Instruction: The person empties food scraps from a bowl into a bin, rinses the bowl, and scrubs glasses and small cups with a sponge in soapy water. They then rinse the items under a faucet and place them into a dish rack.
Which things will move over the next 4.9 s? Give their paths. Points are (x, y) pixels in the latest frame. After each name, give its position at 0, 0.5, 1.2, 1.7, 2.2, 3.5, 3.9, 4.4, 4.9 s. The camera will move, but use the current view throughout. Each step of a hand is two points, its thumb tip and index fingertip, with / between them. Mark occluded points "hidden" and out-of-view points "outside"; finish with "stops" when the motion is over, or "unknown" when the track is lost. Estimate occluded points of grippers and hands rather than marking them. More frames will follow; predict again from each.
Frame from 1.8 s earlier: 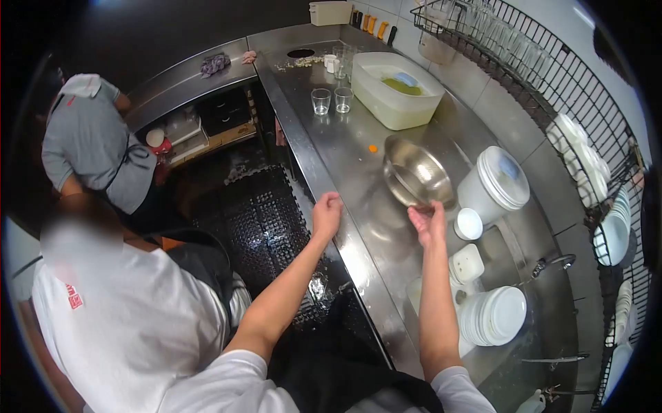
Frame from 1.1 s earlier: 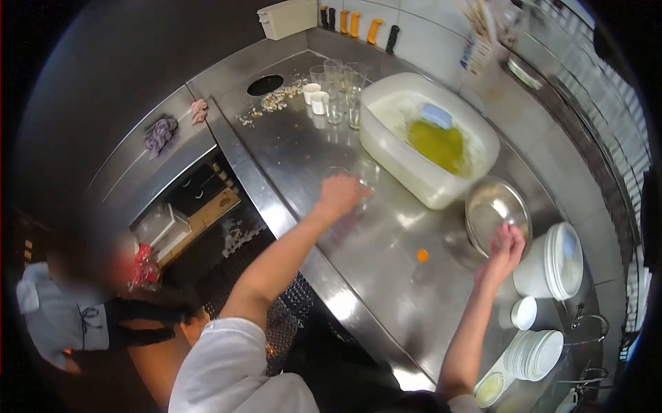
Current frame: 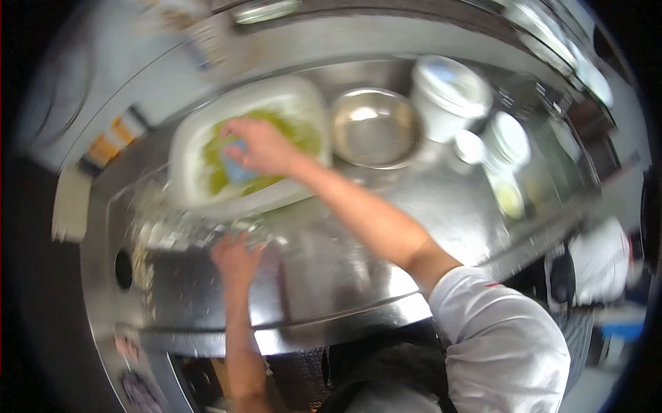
blue sponge: (238, 163) (265, 158) stops
orange carrot slice: (356, 224) (351, 224) (479, 199) stops
cut plastic jug scoop: hidden (568, 138) (568, 138) (553, 131) (551, 148) (557, 143) (550, 185) (514, 284) outside
short clear glass: (215, 251) (228, 234) stops
short clear glass: (241, 245) (256, 231) stops
left hand: (257, 247)/(242, 236) (379, 250)/(372, 232) (501, 201)/(499, 185) (501, 200)/(500, 184) (503, 198)/(502, 184) (505, 196)/(502, 182) (495, 194)/(487, 182) (374, 290)/(365, 287) (270, 310)/(248, 301)
right hand: (232, 153)/(230, 136) (504, 206)/(501, 206) (559, 153)/(562, 152) (554, 144)/(557, 144) (557, 141)/(557, 134) (564, 143)/(558, 143) (541, 169)/(540, 171) (497, 234)/(494, 235) (349, 340)/(353, 339)

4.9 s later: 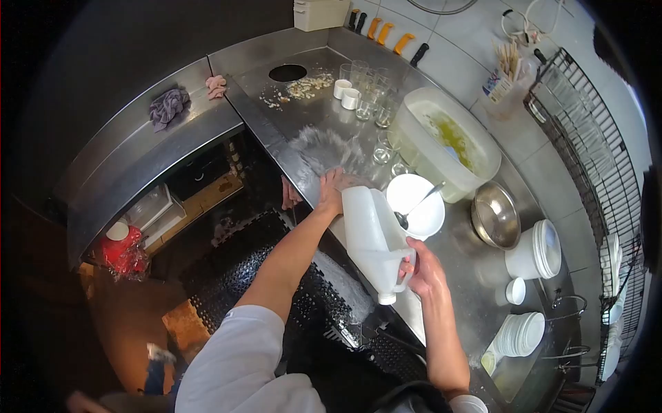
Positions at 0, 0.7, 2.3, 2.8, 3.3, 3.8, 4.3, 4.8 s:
cut plastic jug scoop: (374, 240) (330, 158) (532, 369) (546, 389) stops
large white bowl: (416, 204) (416, 204) (416, 204) (416, 204) (416, 204) (416, 204) (421, 212) (474, 266)
white plate: (409, 232) (409, 232) (409, 232) (409, 232) (409, 232) (409, 232) (395, 234) (425, 242)
metal ladle: (417, 206) (417, 206) (417, 206) (417, 206) (425, 204) (485, 143) hidden hidden
short clear glass: (384, 148) (384, 148) (384, 148) (384, 148) (386, 146) (364, 114) (352, 116) (352, 116)
short clear glass: (402, 167) (402, 167) (402, 167) (402, 167) (407, 162) (377, 129) stops
left hand: (352, 196)/(350, 177) (323, 167)/(323, 151) (384, 238)/(378, 228) (379, 197)/(381, 192) (404, 167)/(401, 157) (376, 132)/(374, 121) (391, 201)/(396, 190) (410, 237)/(419, 227)
right hand: (411, 240)/(408, 246) (361, 145)/(353, 154) (539, 379)/(538, 379) (491, 270)/(494, 262) (444, 202)/(442, 197) (500, 154)/(503, 151) (433, 234)/(430, 233) (477, 291)/(472, 283)

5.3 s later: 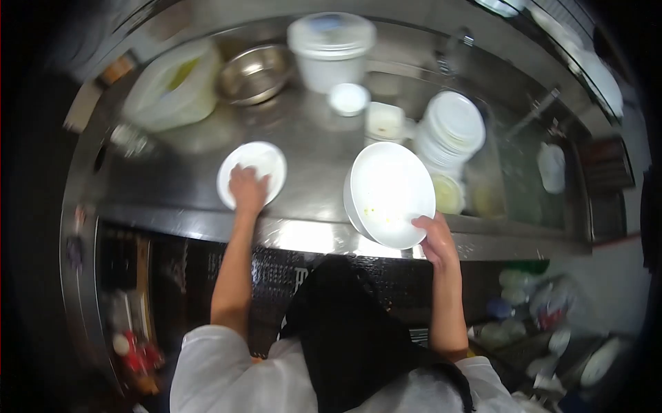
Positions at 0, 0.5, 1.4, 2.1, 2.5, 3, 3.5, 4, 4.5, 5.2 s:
cut plastic jug scoop: (551, 167) (551, 167) (538, 150) (526, 178) (532, 170) (450, 161) (436, 157) (528, 174) hidden hidden
large white bowl: (390, 195) (468, 176) (443, 191) (443, 191) (443, 191) hidden hidden hidden hidden hidden
white plate: (252, 176) (261, 182) (433, 136) (458, 117) stops
white paper napkin: (257, 165) (234, 179) hidden (436, 141) (486, 160) (406, 211) (282, 281) (301, 408) hidden hidden
left hand: (264, 177)/(247, 168) (222, 177)/(222, 177) (419, 127)/(400, 120) (456, 129)/(450, 133) (487, 148)/(479, 149) (386, 146)/(383, 144) (271, 283)/(271, 278) (296, 402)/(298, 401) (281, 379)/(282, 374) (141, 300)/(143, 300)
right hand: (418, 219)/(413, 207) (489, 181)/(494, 175) (551, 147)/(557, 137) (534, 195)/(537, 193) (552, 172)/(550, 171) (483, 150)/(484, 152) (476, 162)/(466, 158) (530, 158)/(535, 161) (337, 97)/(340, 92) (142, 97)/(145, 91)

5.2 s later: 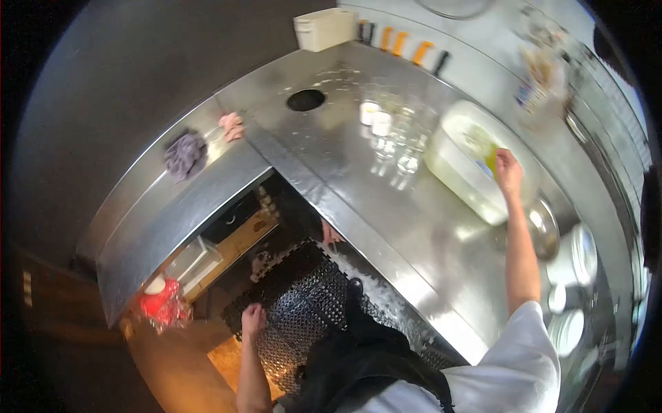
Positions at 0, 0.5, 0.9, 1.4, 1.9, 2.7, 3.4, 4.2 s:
blue sponge: (484, 167) (489, 176) (492, 181) (406, 147) (406, 139) (430, 155) (400, 127) (407, 112)
short clear glass: (384, 157) (384, 157) (384, 157) (384, 157) (384, 157) (384, 157) (395, 161) (395, 147)
short clear glass: (407, 167) (407, 167) (407, 167) (405, 158) (407, 153) (415, 151) (384, 107) (384, 107)
left hand: (260, 307)/(264, 309) (306, 187)/(309, 184) (358, 163)/(362, 161) (407, 171)/(403, 151) (416, 178)/(410, 162) (425, 177)/(421, 169) (394, 146)/(386, 139) (389, 144)/(389, 131)
right hand: (496, 160)/(498, 155) (487, 176)/(489, 172) (490, 176)/(488, 172) (415, 147)/(415, 140) (408, 153)/(409, 138) (418, 154)/(421, 157) (391, 123)/(394, 129) (407, 96)/(416, 105)

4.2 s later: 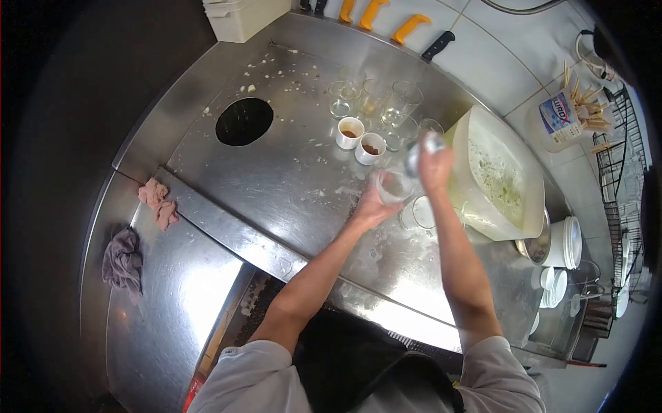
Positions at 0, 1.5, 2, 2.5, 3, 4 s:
blue sponge: (422, 153) (340, 193) (354, 149) (324, 142) (336, 152) (477, 163)
short clear glass: (394, 185) (411, 213) stops
small white cup: (370, 149) (346, 187) (342, 181) (381, 190) stops
small white cup: (350, 132) (350, 132) (350, 132) (339, 159) (327, 181) (373, 219)
left hand: (398, 201)/(391, 175) (348, 205)/(335, 173) (350, 186)/(348, 169) (329, 156)/(319, 146) (326, 176)/(329, 169) (388, 170)/(393, 162)
right hand: (426, 133)/(432, 140) (341, 202)/(341, 184) (347, 136)/(354, 143) (313, 150)/(323, 141) (335, 139)/(340, 147) (472, 164)/(477, 159)

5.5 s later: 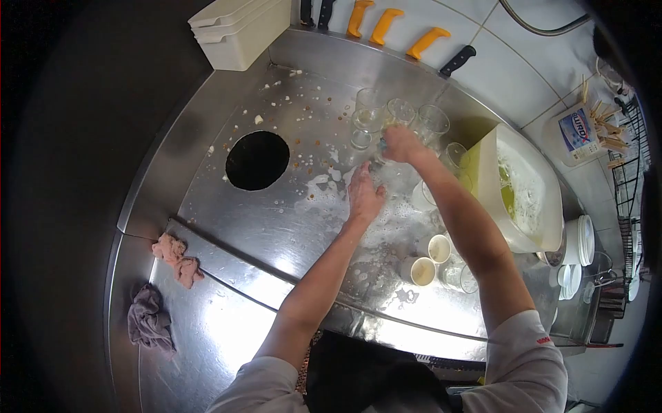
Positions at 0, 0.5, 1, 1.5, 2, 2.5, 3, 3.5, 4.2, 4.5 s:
blue sponge: (384, 145) (385, 114) (365, 139) (365, 178) (363, 219) (361, 89) (344, 172) (351, 175) (405, 111) (426, 87)
clear drinking glass: (380, 159) (387, 169) (397, 171) (408, 173) (408, 173) (408, 173) (408, 173) (408, 173) (408, 173) (410, 196)
clear drinking glass: (363, 128) (363, 128) (361, 175) (382, 219) (363, 242) (396, 248) stops
clear drinking glass: (368, 102) (368, 102) (368, 102) (368, 102) (368, 102) (366, 110) (336, 190) (336, 209) (426, 216) (426, 216)
left hand: (383, 188)/(364, 161) (394, 181)/(381, 159) (363, 173)/(366, 166) (372, 215)/(367, 209) (350, 234)/(343, 228) (363, 228)/(352, 219) (348, 190)/(339, 169) (327, 184)/(359, 189) (388, 183)/(385, 166) (395, 173)/(402, 177)
right hand: (389, 157)/(391, 142) (376, 108)/(387, 106) (366, 121)/(375, 129) (489, 176)/(490, 171) (364, 231)/(362, 215) (360, 97)/(366, 90) (328, 168)/(332, 169) (331, 177)/(336, 188) (484, 199)/(483, 194) (435, 97)/(436, 81)

